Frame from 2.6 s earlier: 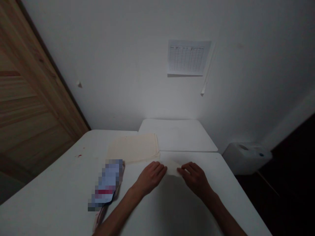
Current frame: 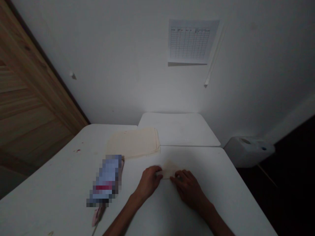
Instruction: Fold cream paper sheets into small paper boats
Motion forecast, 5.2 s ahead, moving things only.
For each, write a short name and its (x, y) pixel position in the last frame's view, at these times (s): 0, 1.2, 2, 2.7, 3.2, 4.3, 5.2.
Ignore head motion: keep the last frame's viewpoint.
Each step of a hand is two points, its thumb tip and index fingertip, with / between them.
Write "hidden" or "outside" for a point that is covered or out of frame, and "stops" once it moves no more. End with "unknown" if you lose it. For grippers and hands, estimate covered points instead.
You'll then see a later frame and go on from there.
left hand: (160, 176)/(162, 170) (154, 175)/(156, 171) (152, 179)/(155, 174) (165, 189)/(171, 181) (165, 189)/(171, 180) (166, 187)/(171, 179) (153, 188)/(155, 180)
right hand: (177, 184)/(171, 179) (175, 184)/(170, 180) (176, 184)/(170, 179) (176, 184)/(169, 178) (176, 184)/(170, 178) (182, 178)/(177, 176) (178, 180)/(172, 176)

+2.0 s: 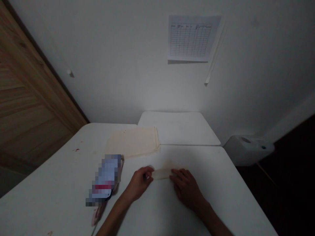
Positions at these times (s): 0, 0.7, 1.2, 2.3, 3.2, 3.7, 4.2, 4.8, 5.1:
left hand: (151, 178)/(154, 173) (165, 188)/(171, 180) (165, 188)/(171, 180) (166, 186)/(171, 178) (152, 187)/(155, 179) (156, 186)/(159, 175) (169, 191)/(172, 173) (162, 196)/(162, 174) (160, 198)/(158, 175)
right hand: (175, 183)/(170, 178) (176, 183)/(169, 177) (176, 183)/(170, 177) (182, 178)/(177, 175) (178, 179)/(172, 175) (178, 179)/(172, 175) (178, 180)/(171, 174) (184, 186)/(180, 170) (184, 186)/(182, 169)

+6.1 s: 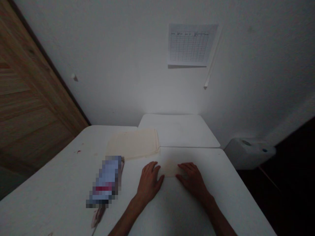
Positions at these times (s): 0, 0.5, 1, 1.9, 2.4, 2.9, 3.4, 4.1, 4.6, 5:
left hand: (162, 175)/(161, 168) (161, 176)/(162, 167) (160, 176)/(160, 173) (156, 178)/(162, 172) (162, 182)/(168, 181) (160, 181)/(165, 182) (162, 178)/(162, 181) (158, 176)/(158, 176) (156, 191)/(162, 183) (156, 190)/(163, 182)
right hand: (179, 175)/(178, 166) (181, 174)/(179, 166) (182, 172)/(181, 168) (185, 174)/(180, 166) (179, 178)/(175, 176) (176, 182)/(167, 178) (170, 180)/(168, 181) (169, 185)/(164, 185) stops

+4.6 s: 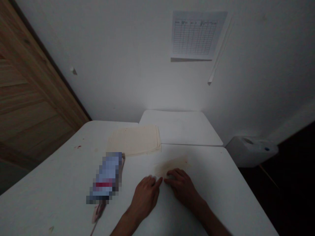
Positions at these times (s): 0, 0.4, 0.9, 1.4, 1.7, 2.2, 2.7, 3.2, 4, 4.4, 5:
left hand: (156, 187)/(163, 180) (157, 187)/(164, 179) (153, 184)/(157, 176) (154, 185)/(156, 175) (155, 189)/(164, 180) (153, 186)/(157, 176) (153, 187)/(160, 176) (154, 186)/(163, 178) (180, 187)/(181, 179) (183, 179)/(183, 179) (184, 173)/(183, 176)
right hand: (169, 183)/(164, 181) (169, 183)/(164, 182) (170, 183)/(164, 182) (169, 183)/(164, 182) (169, 182)/(163, 180) (169, 182)/(164, 182) (169, 183)/(166, 183) (194, 163)/(191, 157) (184, 167)/(182, 160) (183, 167)/(182, 159) (196, 177)/(192, 176)

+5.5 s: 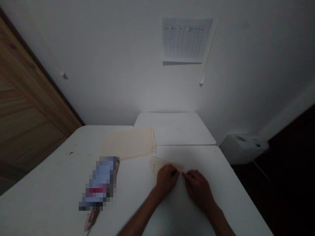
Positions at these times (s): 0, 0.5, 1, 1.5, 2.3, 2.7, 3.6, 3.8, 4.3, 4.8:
folded cream paper sheet: (166, 164) (166, 164) (164, 165) (165, 167) (165, 167) (165, 168) (166, 169) (166, 169) (166, 169) (164, 176)
left hand: (177, 172)/(177, 176) (177, 172)/(177, 176) (174, 174)/(178, 177) (173, 183)/(180, 183) (172, 185)/(180, 180) (172, 185)/(179, 181) (173, 186)/(180, 184) (174, 186)/(180, 185) (172, 187)/(181, 182) (147, 171)/(149, 161)
right hand: (188, 180)/(181, 173) (188, 180)/(181, 171) (185, 176)/(182, 172) (183, 173)/(182, 173) (183, 180)/(177, 174) (185, 177)/(181, 173) (185, 177)/(181, 172) (184, 181)/(176, 174) (185, 175)/(182, 168) (181, 170)/(180, 164)

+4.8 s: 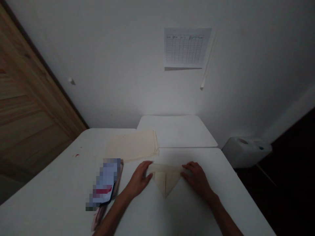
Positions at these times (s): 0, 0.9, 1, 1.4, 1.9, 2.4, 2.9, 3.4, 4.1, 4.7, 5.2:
left hand: (150, 173)/(152, 163) (153, 177)/(155, 168) (155, 180)/(158, 177) (162, 182)/(165, 183) (159, 180)/(165, 180) (157, 180)/(164, 175) (155, 177)/(161, 175) (154, 175)/(160, 169) (153, 178)/(159, 180) (159, 178)/(163, 179) (167, 186)/(169, 178)
right hand: (183, 172)/(182, 167) (175, 181)/(170, 178) (175, 182)/(170, 178) (174, 182)/(169, 178) (175, 179)/(170, 175) (181, 173)/(174, 171) (182, 171)/(175, 161) (180, 171)/(177, 171) (182, 175)/(177, 175) (177, 172)/(176, 175) (175, 176)/(167, 173)

